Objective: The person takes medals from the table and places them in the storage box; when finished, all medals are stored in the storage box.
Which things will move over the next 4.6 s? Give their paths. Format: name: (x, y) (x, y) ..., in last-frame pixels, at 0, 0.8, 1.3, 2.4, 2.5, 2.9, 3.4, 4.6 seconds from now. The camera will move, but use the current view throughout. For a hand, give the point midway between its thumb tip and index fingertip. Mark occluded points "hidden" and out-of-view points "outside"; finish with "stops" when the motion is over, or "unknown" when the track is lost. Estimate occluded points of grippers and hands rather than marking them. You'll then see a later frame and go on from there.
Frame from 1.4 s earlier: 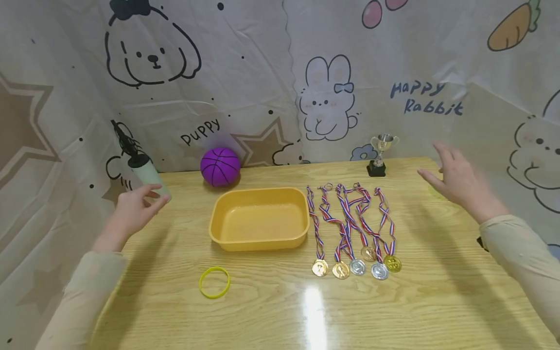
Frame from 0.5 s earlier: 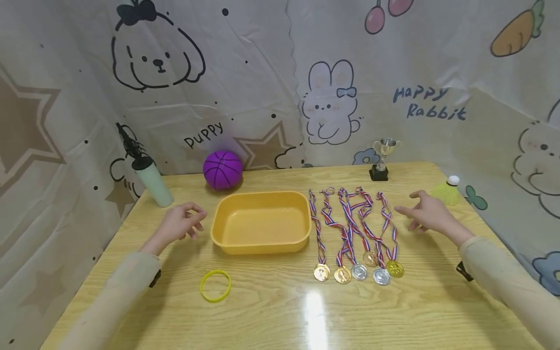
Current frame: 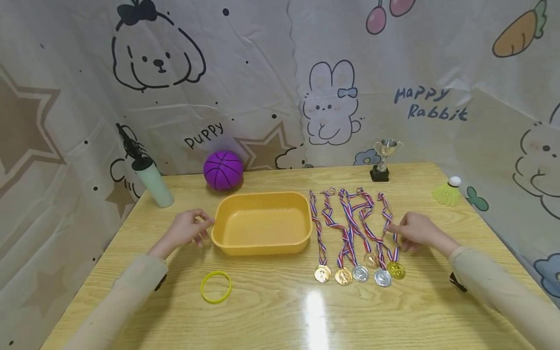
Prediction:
yellow-gold medal with striped ribbon: (396, 270) (396, 271) (396, 270) (394, 251) (394, 247) (385, 233) (343, 227) (284, 232)
right hand: (388, 232) (385, 238) (387, 236) (394, 214) (394, 212) (389, 201) (347, 195) (286, 205)

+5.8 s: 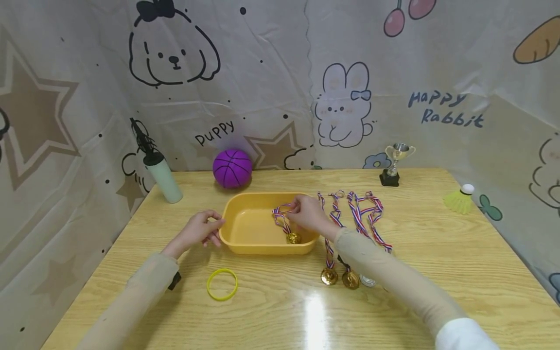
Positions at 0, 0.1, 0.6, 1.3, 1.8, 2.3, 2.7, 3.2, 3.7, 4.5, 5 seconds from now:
silver medal with striped ribbon: (392, 284) (392, 284) (392, 284) (392, 284) (392, 283) (393, 281) (394, 279) (401, 270) (408, 271) (421, 223) (399, 194)
right hand: (289, 211) (291, 210) (340, 203) (389, 252) (386, 262) (385, 262) (386, 260) (390, 251) (390, 248) (402, 202) (377, 174)

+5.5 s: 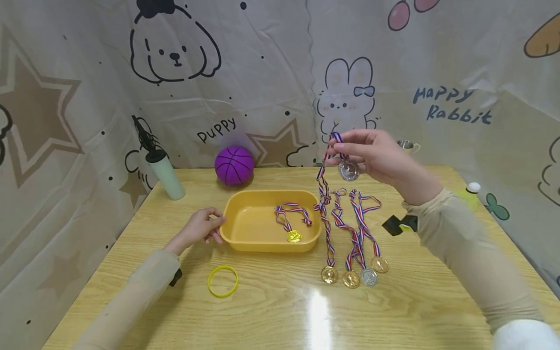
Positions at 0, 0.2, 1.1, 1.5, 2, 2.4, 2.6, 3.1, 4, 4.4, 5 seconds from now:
silver medal with striped ribbon: (348, 170) (329, 166) (284, 217) (284, 230) (282, 235) stops
right hand: (330, 147) (312, 144) (272, 201) (271, 217) (271, 224) (272, 223) (277, 218) (320, 208) (369, 240) (370, 242) (379, 235)

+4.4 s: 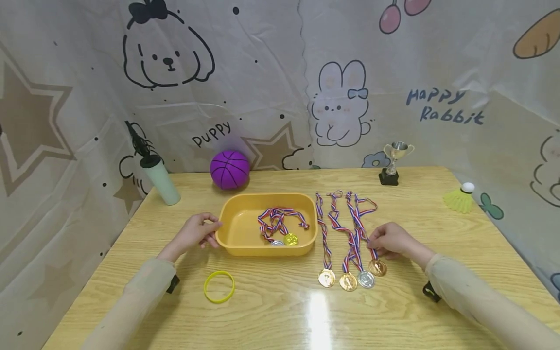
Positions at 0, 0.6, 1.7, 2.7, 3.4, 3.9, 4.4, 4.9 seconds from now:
bronze medal with striped ribbon: (378, 266) (384, 262) (383, 264) (389, 249) (390, 228) (373, 222) (343, 218) (297, 214)
right hand: (366, 244) (375, 237) (374, 237) (375, 225) (375, 200) (357, 195) (327, 190) (283, 187)

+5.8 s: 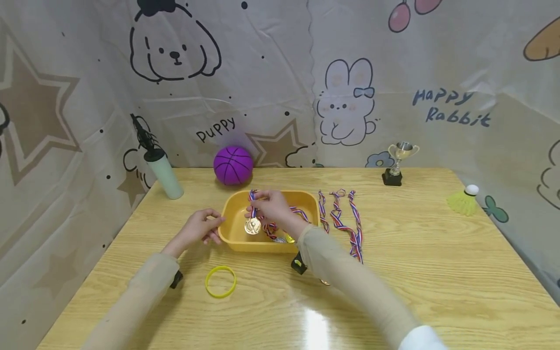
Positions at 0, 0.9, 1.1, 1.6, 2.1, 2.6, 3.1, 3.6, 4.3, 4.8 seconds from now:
bronze medal with striped ribbon: (253, 226) (250, 236) stops
right hand: (251, 200) (246, 217) (245, 217) (248, 217) (254, 211) (283, 210) (328, 216) (352, 233) (355, 252) (355, 251)

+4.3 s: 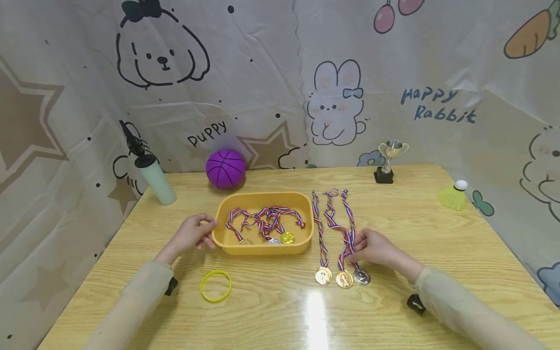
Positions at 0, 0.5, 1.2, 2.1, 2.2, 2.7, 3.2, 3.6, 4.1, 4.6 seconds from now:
silver medal with striped ribbon: (362, 277) (362, 275) (363, 274) (372, 263) (371, 261) (368, 262) (365, 259) (361, 257) (352, 239) (344, 219)
right hand: (349, 251) (350, 250) (350, 252) (359, 239) (358, 236) (355, 239) (354, 237) (353, 237) (347, 215) (335, 195)

